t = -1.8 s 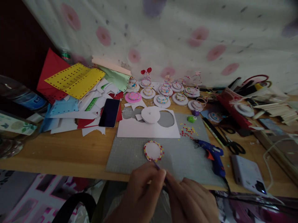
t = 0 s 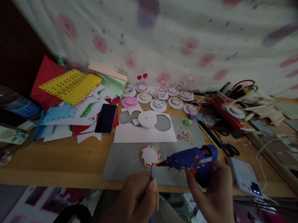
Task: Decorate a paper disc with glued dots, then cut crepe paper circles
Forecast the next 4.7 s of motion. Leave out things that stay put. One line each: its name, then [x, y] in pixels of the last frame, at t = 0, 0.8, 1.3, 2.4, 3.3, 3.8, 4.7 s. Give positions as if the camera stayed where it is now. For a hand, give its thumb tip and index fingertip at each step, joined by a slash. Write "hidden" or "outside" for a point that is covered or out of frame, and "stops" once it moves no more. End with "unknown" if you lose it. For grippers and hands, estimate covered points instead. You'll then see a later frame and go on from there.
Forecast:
blue hot glue gun: [193, 159] [192, 160] [192, 160] [193, 160] [207, 148] [208, 154] [208, 154]
purple tweezers: [152, 183] [152, 184] [152, 184] [152, 184] [148, 186] [150, 177] [168, 168]
small red paper dot: [152, 165] [153, 166] [152, 165] [153, 165] [146, 156] [143, 151] hidden
left hand: [156, 178]/[153, 207] [155, 179]/[153, 209] [156, 179]/[153, 209] [154, 179]/[152, 209] [150, 168]/[151, 195] [148, 158]/[151, 179] [158, 167]/[170, 161]
right hand: [187, 169]/[200, 160] [185, 169]/[198, 161] [184, 168]/[199, 161] [184, 169]/[200, 162] [198, 156]/[210, 155] [191, 159]/[190, 161] [174, 168]/[174, 177]

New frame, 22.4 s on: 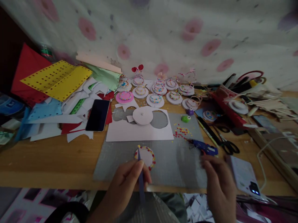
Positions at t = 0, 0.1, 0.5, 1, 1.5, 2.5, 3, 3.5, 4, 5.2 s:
purple tweezers: [141, 175] [150, 173] [159, 173] [180, 145] [167, 152] stops
small yellow paper dot: [139, 147] [144, 147] [152, 150] [168, 134] [147, 148] stops
left hand: [144, 160]/[148, 184] [151, 160]/[160, 182] [159, 163]/[175, 179] [121, 160]/[126, 161] [139, 156]/[140, 160] stops
right hand: [203, 160]/[201, 159] [182, 169]/[168, 179] [167, 175]/[161, 185] [182, 146]/[183, 153] [164, 151]/[169, 157] [163, 152]/[169, 159] [165, 150]/[171, 157] [163, 151]/[168, 158] [163, 150]/[167, 157] [164, 151]/[170, 158]

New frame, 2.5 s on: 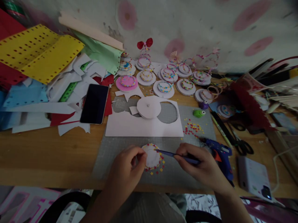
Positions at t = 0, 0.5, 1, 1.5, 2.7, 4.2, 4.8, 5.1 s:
purple tweezers: [179, 157] [182, 154] [179, 156] [178, 155] [180, 156] [186, 154] [184, 161] [182, 162]
right hand: [175, 155]/[181, 163] [178, 153]/[185, 162] [176, 153]/[182, 162] [175, 152]/[181, 161] [177, 153]/[184, 162] [179, 153]/[178, 149] [172, 159]/[168, 156] [169, 159]/[165, 157]

